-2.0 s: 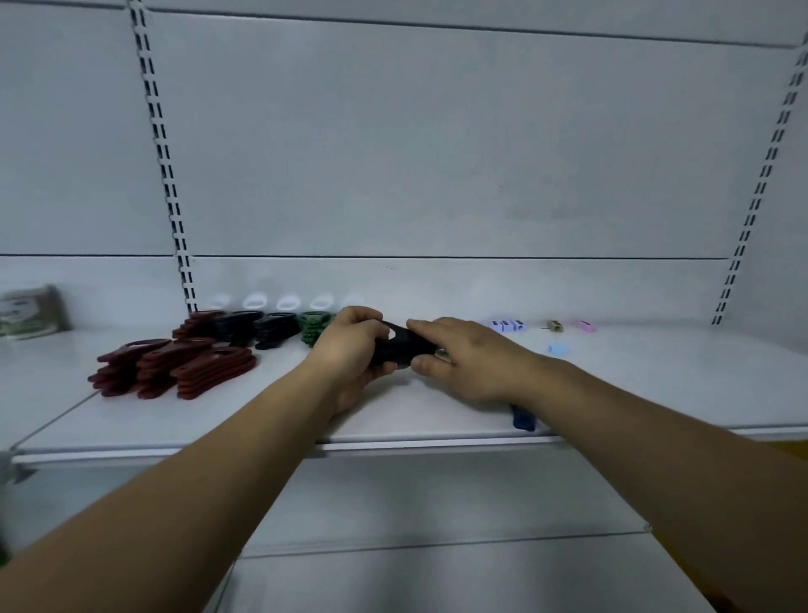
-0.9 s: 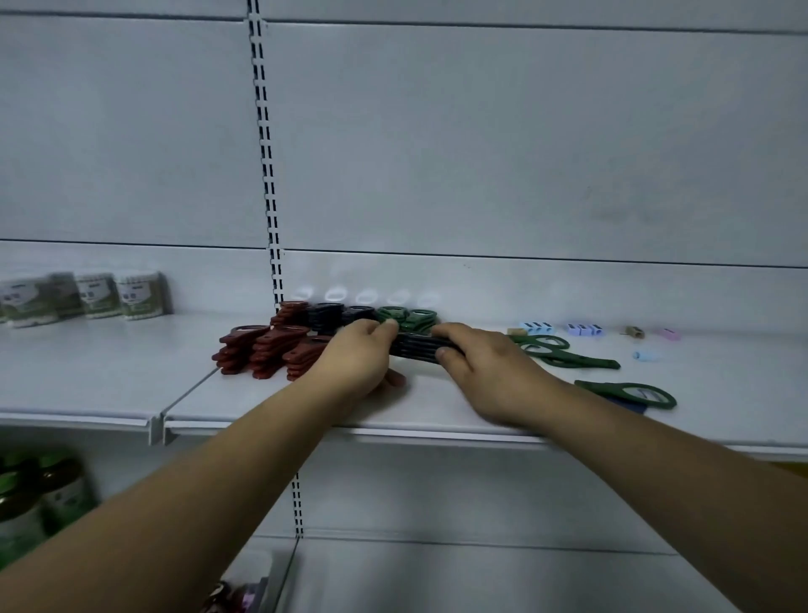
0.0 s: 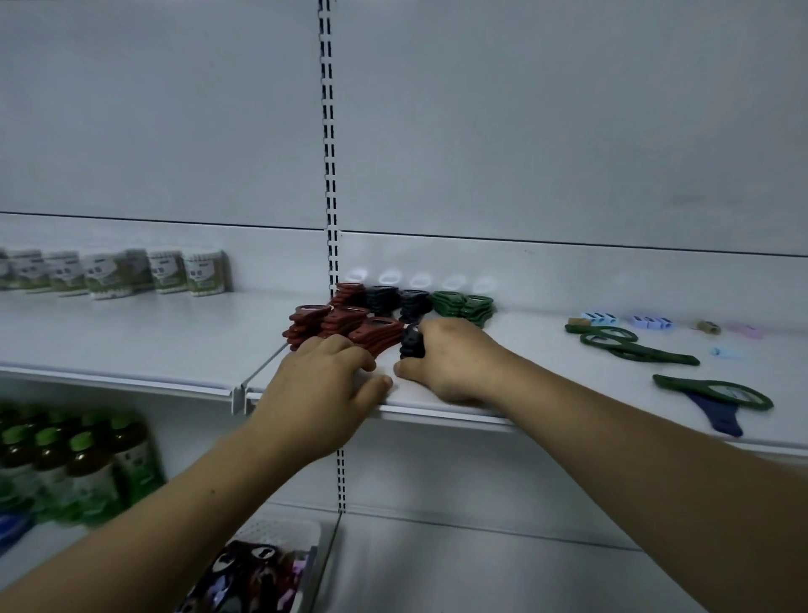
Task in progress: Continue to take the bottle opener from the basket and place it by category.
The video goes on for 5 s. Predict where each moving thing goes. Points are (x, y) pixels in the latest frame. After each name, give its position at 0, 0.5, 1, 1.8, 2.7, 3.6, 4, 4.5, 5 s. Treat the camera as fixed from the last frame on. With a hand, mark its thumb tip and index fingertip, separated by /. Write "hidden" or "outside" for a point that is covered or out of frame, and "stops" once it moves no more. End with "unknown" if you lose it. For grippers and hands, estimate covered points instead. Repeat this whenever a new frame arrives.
bunch of green bottle openers: (625, 345) (625, 345) (625, 349) (626, 354) (565, 324) (533, 315) (568, 331) (568, 332) (550, 321)
left hand: (389, 372)/(377, 361) (391, 371)/(384, 362) (460, 363)/(450, 336) (621, 349)/(613, 330) (561, 326)/(565, 307) (509, 303)/(526, 293) (558, 322)/(569, 305) (546, 323)/(568, 314) (534, 310)/(542, 306)
right hand: (392, 363)/(418, 355) (398, 349)/(414, 343) (498, 333)/(504, 293) (648, 341)/(633, 332) (608, 297)/(602, 297) (625, 339)/(636, 344) (613, 318)/(619, 318) (636, 357)/(635, 362) (608, 306)/(599, 314)

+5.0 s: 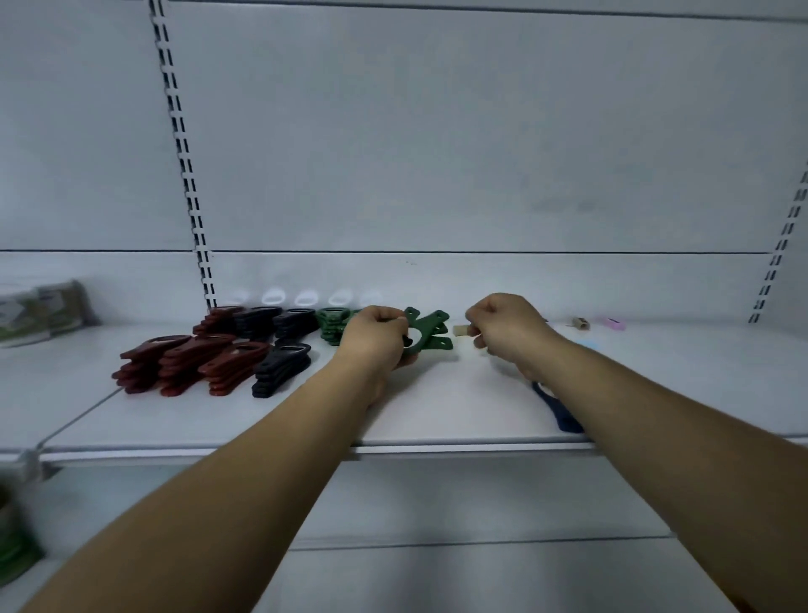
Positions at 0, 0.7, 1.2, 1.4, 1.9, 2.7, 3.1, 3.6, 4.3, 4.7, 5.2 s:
bunch of green bottle openers: (423, 331) (405, 319) (402, 318) (413, 323) (415, 328) (415, 330) (437, 344) (433, 364) (373, 361) (348, 368) (317, 361)
blue bottle opener: (559, 409) (559, 409) (559, 409) (559, 409) (559, 409) (559, 409) (520, 386) (510, 391) (489, 401) stops
small tan pencil sharpener: (461, 330) (461, 330) (470, 338) (474, 340) (482, 347) (445, 328) stops
left hand: (400, 322)/(407, 319) (379, 307)/(386, 304) (375, 306)/(382, 303) (387, 311)/(394, 308) (390, 315)/(399, 314) (386, 309)/(399, 308) (413, 321)/(429, 324) (408, 338)/(414, 337) (329, 377)/(329, 367) (315, 457)/(315, 437) (299, 450)/(305, 426)
right hand: (473, 312)/(465, 322) (482, 325)/(486, 318) (447, 331)/(445, 318) (474, 326)/(472, 330) (482, 350)/(480, 347) (495, 331)/(505, 330) (513, 390)/(504, 360) (419, 399)/(405, 300) (377, 370)/(394, 372) (342, 385)/(337, 347) (299, 372)/(317, 372)

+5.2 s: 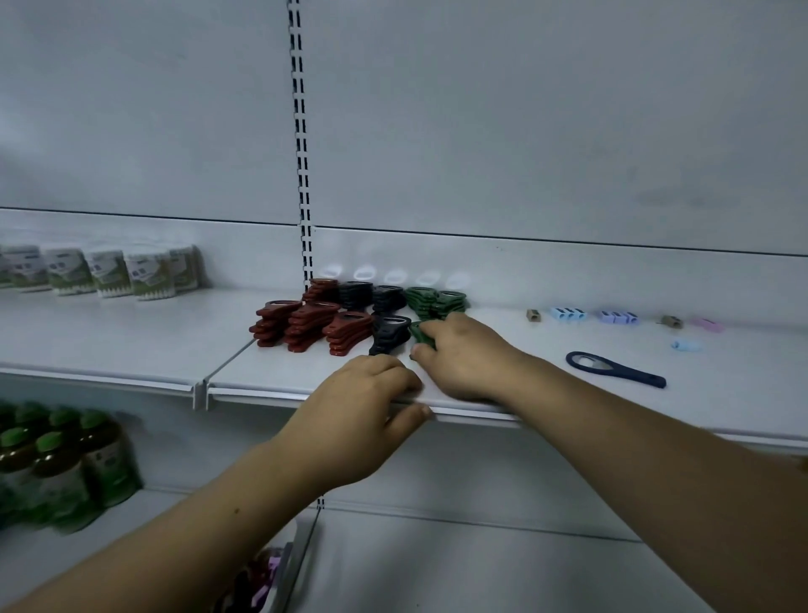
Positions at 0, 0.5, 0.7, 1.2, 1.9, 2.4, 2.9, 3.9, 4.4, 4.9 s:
bunch of mostly red bottle openers: hidden hidden hidden hidden hidden (212, 572) (211, 576) (211, 560) (216, 548) (220, 547)
left hand: (437, 407)/(423, 390) (430, 392)/(416, 381) (428, 394)/(412, 379) (372, 463)/(371, 407) outside (191, 608)/(196, 535) outside/(212, 547) (189, 587)/(205, 540) (188, 568)/(202, 533) (177, 562)/(192, 535)
right hand: (412, 342)/(422, 344) (409, 349)/(427, 350) (443, 343)/(458, 303) (421, 382)/(438, 333) outside/(244, 580) (198, 608)/(241, 532) outside/(231, 542) (213, 578)/(220, 536) (223, 545)/(222, 535) (237, 527)/(239, 534)

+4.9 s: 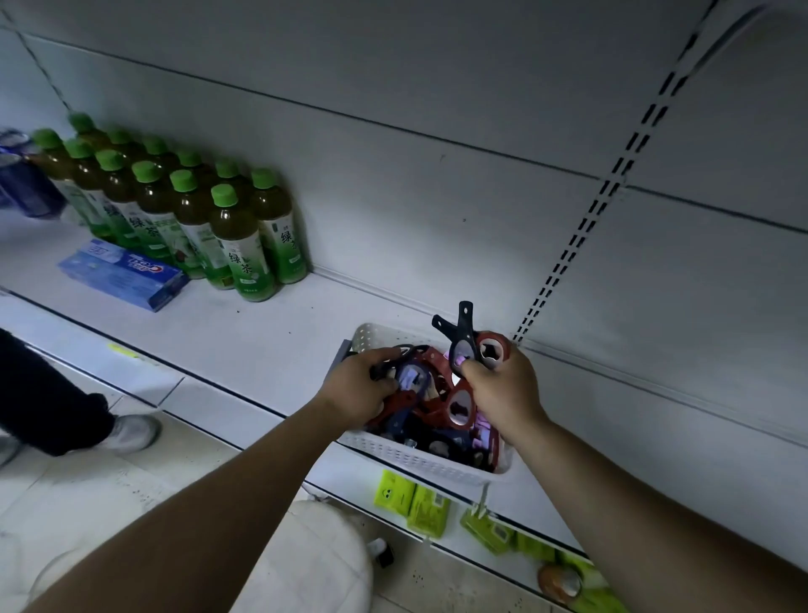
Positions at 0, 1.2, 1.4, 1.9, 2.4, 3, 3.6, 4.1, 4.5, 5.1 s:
bunch of mostly red bottle openers: (442, 375) (487, 364) (506, 356) (589, 422) hidden hidden hidden hidden hidden hidden
small bunch of black bottle openers: (385, 364) (417, 339) (426, 329) (466, 329) outside hidden hidden hidden hidden hidden
left hand: (392, 377)/(402, 350) (417, 357)/(436, 323) (420, 348)/(442, 311) (470, 352)/(499, 307) outside unknown
right hand: (465, 360)/(467, 369) (500, 351)/(495, 345) (516, 345)/(510, 330) (579, 363)/(578, 359) outside unknown

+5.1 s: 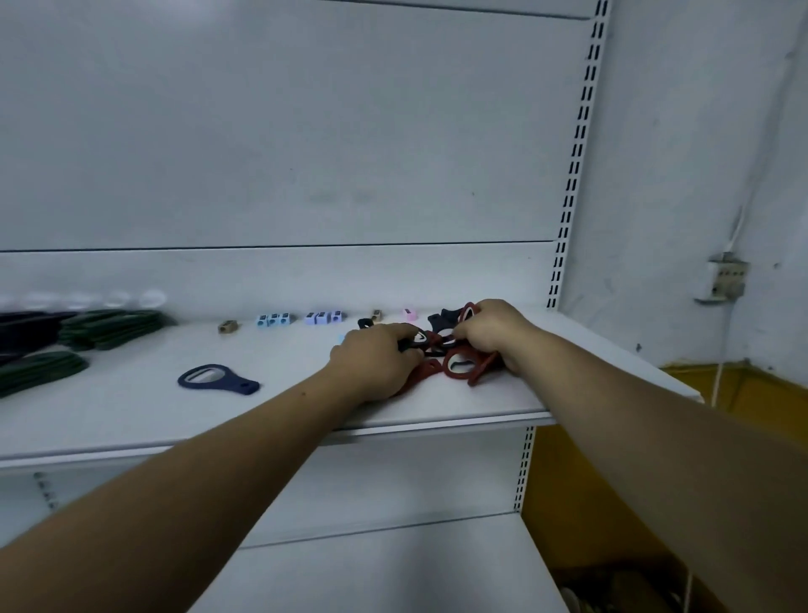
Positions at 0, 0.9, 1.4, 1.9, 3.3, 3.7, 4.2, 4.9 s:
bunch of mostly red bottle openers: (446, 354) (451, 362) (451, 373) stops
small bunch of black bottle openers: (407, 340) (391, 332) (366, 317) (330, 306) (298, 297) (302, 303) (376, 297) (397, 283)
black bottle opener: hidden (443, 326) (430, 327) (404, 296) hidden hidden hidden hidden
black bottle opener: hidden hidden (366, 353) (366, 353) (323, 288) hidden hidden hidden
black bottle opener: hidden hidden hidden hidden hidden hidden (448, 326) (451, 305)
left hand: (423, 348)/(425, 332) (384, 334)/(399, 312) (355, 323)/(360, 298) (320, 303)/(333, 292) (326, 293)/(330, 299) (317, 286)/(327, 298) (389, 307)/(396, 312) (408, 294)/(412, 297)
right hand: (451, 333)/(457, 332) (485, 323)/(480, 326) (430, 322)/(458, 341) (412, 291)/(411, 287) (341, 292)/(345, 298) (413, 330)/(429, 323) (458, 323)/(484, 341) (458, 311)/(453, 308)

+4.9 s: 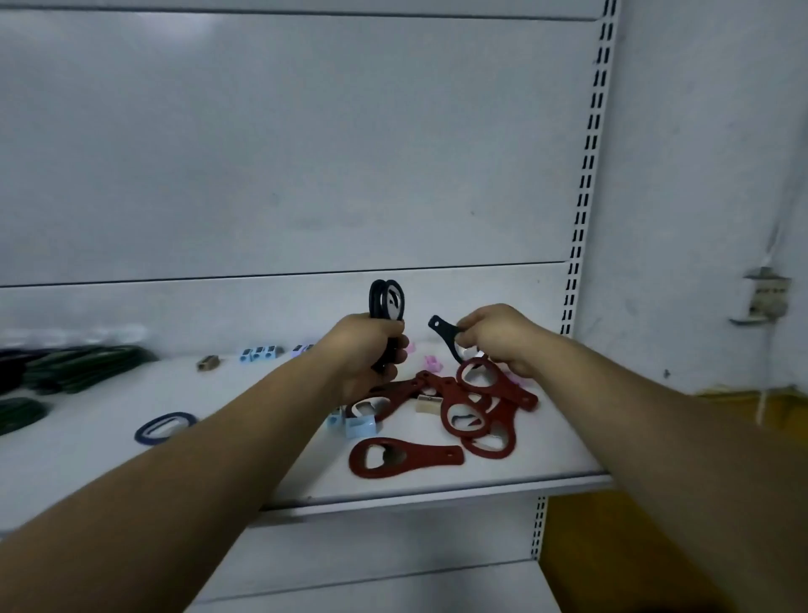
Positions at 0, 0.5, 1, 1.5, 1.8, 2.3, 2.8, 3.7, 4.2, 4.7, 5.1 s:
small bunch of black bottle openers: (386, 316) (428, 322) (365, 311) (349, 324) (339, 324) (341, 321) (362, 317) (361, 319) (360, 303) (325, 331) (308, 332)
black bottle opener: (451, 337) (454, 316) hidden hidden hidden hidden hidden hidden hidden hidden hidden
black bottle opener: hidden hidden (392, 384) (390, 380) (407, 382) (410, 388) (414, 295) hidden hidden hidden hidden
left hand: (398, 329)/(404, 330) (435, 315)/(459, 332) (388, 327)/(387, 320) (374, 327)/(375, 333) (363, 322)/(365, 328) (359, 330)/(362, 323) (384, 330)/(387, 325) (384, 335)/(390, 325) (383, 312)/(391, 314) (350, 352)/(348, 348) (335, 339)/(331, 342)
right hand: (458, 344)/(453, 340) (445, 314)/(442, 278) (405, 373)/(406, 371) (386, 376)/(413, 372) (389, 380)/(407, 376) (389, 389)/(401, 385) (447, 287)/(444, 286) (449, 394)/(444, 382) (375, 344)/(386, 309) (398, 399)/(409, 398) (395, 403)/(398, 397)

